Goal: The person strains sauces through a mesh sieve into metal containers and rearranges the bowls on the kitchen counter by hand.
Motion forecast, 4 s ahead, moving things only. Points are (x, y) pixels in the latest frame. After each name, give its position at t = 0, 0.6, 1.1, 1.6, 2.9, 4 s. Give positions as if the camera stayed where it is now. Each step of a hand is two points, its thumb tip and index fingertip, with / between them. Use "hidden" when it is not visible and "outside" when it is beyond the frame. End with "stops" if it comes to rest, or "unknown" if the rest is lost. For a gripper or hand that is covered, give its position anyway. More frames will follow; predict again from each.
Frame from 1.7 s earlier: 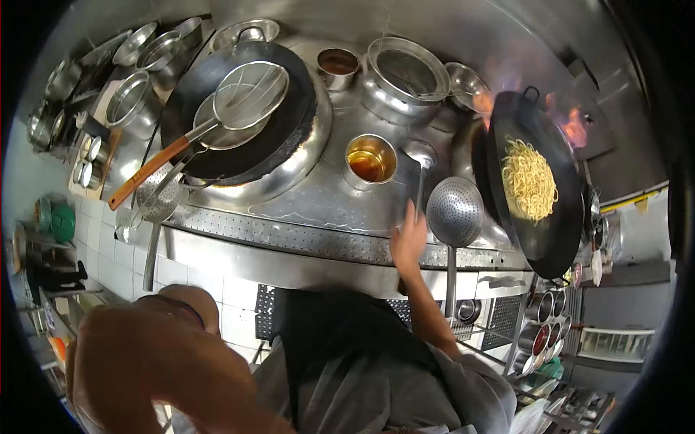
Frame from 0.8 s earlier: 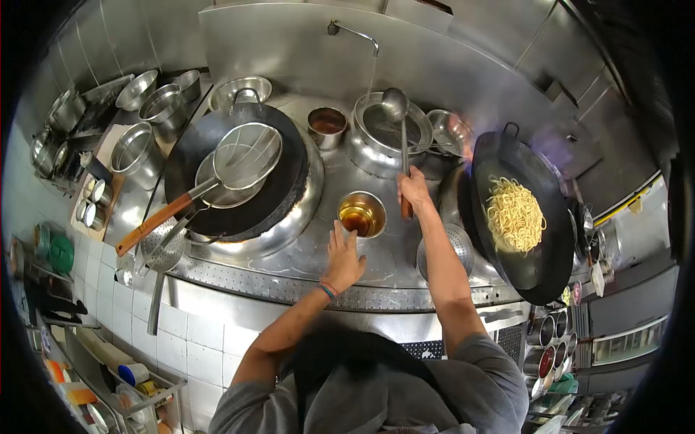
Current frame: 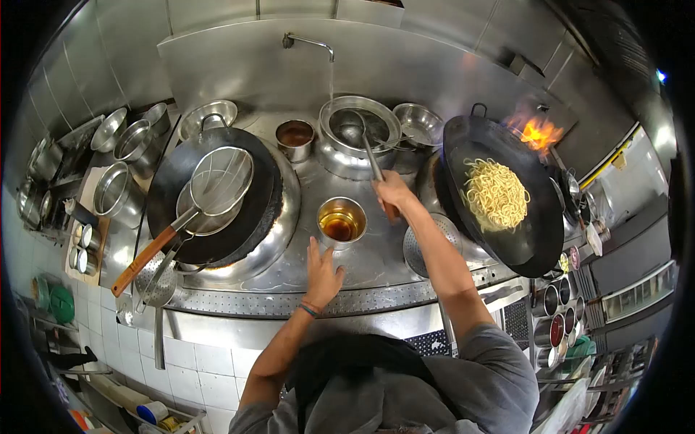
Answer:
long steel ladle with wooden handle: (369, 152) (390, 139) (416, 113) (414, 147) (369, 145) (402, 209)
left hand: (340, 267)/(330, 247) (329, 282)/(321, 268) (326, 283)/(321, 271) (331, 259)/(329, 249) (310, 280)/(308, 269) (367, 218)/(345, 192)
right hand: (374, 180)/(377, 183) (391, 147)/(398, 150) (424, 136)/(429, 142) (420, 178)/(423, 180) (377, 163)/(381, 167) (432, 237)/(433, 239)

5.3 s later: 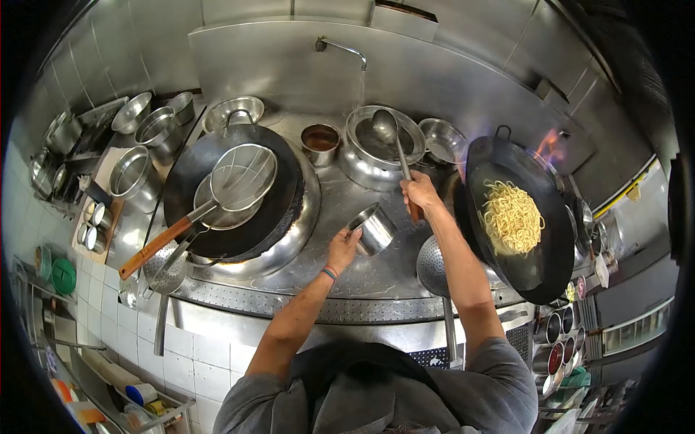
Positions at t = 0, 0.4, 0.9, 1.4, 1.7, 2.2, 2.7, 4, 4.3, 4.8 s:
long steel ladle with wooden handle: (401, 154) (396, 159) (406, 156) (406, 202) (412, 190) (399, 163) (405, 160) (408, 258) stops
small steel sauce container: (371, 229) (370, 221) (351, 209) (356, 188) (348, 197) (369, 198) (358, 199) (364, 216) (366, 218) (367, 173)
left hand: (360, 231)/(356, 236) (345, 224)/(366, 231) (356, 218)/(348, 217) (360, 195)/(356, 187) (356, 198)/(349, 195) (343, 205)/(366, 212) (359, 212)/(351, 208) (348, 212)/(348, 220) (335, 218)/(355, 227) (333, 192)/(369, 202)
right hand: (402, 183)/(402, 182) (400, 177)/(402, 183) (436, 168)/(425, 171) (437, 230)/(438, 229) (431, 241)/(430, 223) (402, 189)/(400, 187) (432, 175)/(432, 182) (410, 314)/(422, 293) (410, 315)/(421, 294) (413, 315)/(420, 301)

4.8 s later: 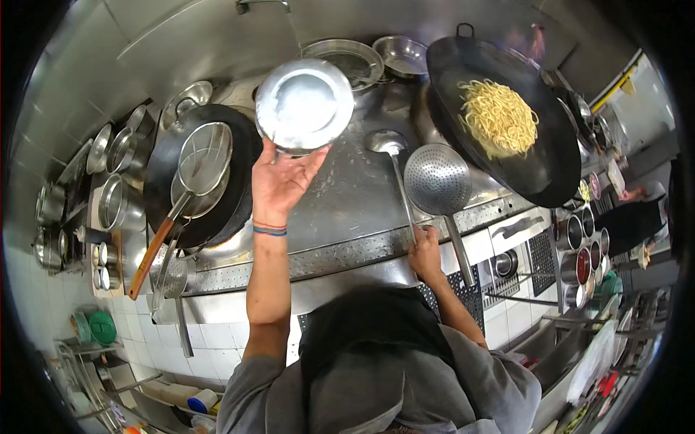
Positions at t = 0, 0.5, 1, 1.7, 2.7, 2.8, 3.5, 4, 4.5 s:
small steel sauce container: (304, 106) (345, 198) (339, 194) (324, 170) stops
small mesh sieve with metal handle: hidden hidden hidden hidden hidden hidden (308, 28) (308, 81) (305, 103)
left hand: (271, 138)/(314, 135) (344, 233)/(339, 226) (344, 225)/(343, 218) (329, 193)/(322, 184) (345, 29)/(349, 24) (333, 22)/(338, 17) (325, 85)/(326, 94) (314, 134)/(310, 140) (310, 142)/(311, 130)
right hand: (413, 243)/(416, 226) (427, 251)/(429, 236) (457, 251)/(458, 237) (446, 273)/(447, 262) (448, 260)/(447, 252) (448, 255)/(448, 247) (434, 250)/(432, 242) (436, 270)/(436, 262) (450, 294)/(451, 287)

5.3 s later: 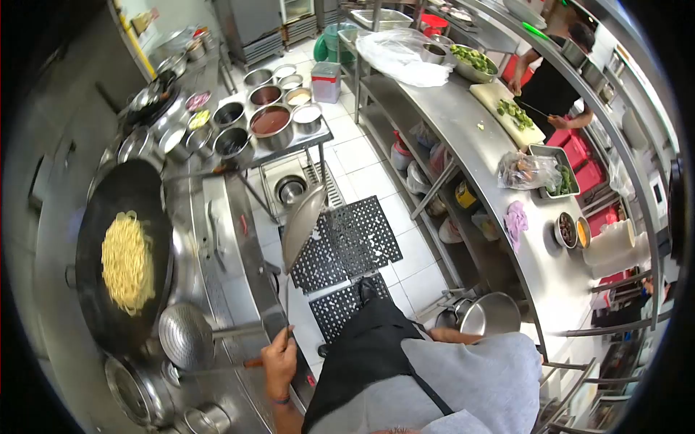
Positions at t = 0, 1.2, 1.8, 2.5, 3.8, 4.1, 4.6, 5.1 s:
small mesh sieve with metal handle: (303, 226) (322, 175) (337, 166) (336, 168) (339, 177) (324, 197) (317, 186) (314, 187)
left hand: (291, 341)/(290, 331) (314, 209)/(317, 215) (335, 186)/(339, 191) (335, 195)/(339, 199) (331, 201)/(333, 208) (321, 222)/(326, 228) (326, 211)/(329, 214) (329, 210)/(332, 212)
right hand: (426, 337)/(426, 342) (428, 145)/(426, 149) (448, 182)/(437, 194) (450, 198)/(441, 208) (434, 197)/(428, 206) (430, 196)/(425, 206) (424, 93)/(424, 100) (438, 55)/(437, 57)

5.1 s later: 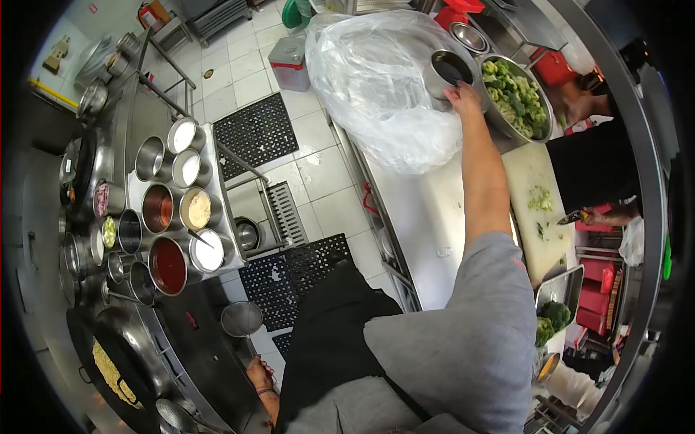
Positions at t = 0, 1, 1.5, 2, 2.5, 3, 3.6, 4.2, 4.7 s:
small mesh sieve with metal handle: (241, 319) (253, 324) (237, 352) (261, 395) outside outside outside stops
steel pot of dark sauce: (448, 74) (453, 50) (359, 97) (215, 235) (178, 392) outside outside outside outside
left hand: (257, 356)/(261, 356) (272, 359)/(277, 363) (268, 368)/(276, 368) (289, 394)/(292, 391) (322, 430)/(321, 425) outside outside outside outside
right hand: (458, 81)/(456, 82) (463, 71)/(469, 68) (389, 101)/(388, 73) (221, 226)/(207, 188) (178, 388)/(163, 378) (183, 433)/(176, 433) outside outside outside

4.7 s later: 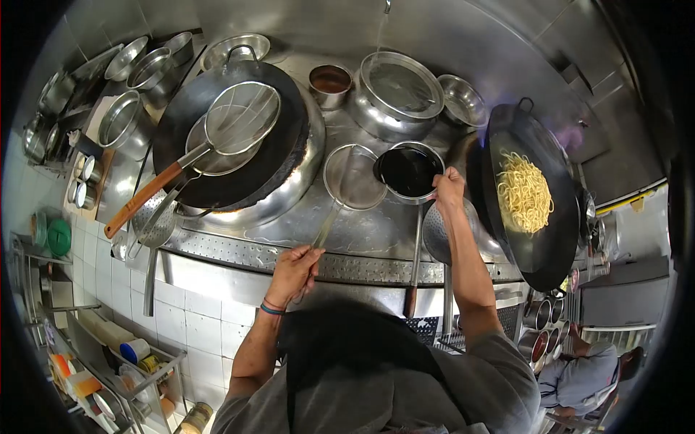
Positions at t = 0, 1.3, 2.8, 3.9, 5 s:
steel pot of dark sauce: (410, 171) (404, 160) (395, 148) (412, 148) (358, 130)
right hand: (435, 179)/(444, 179) (435, 160)/(436, 162) (408, 147)/(408, 147) (433, 159)/(434, 160) (382, 140)/(381, 144)

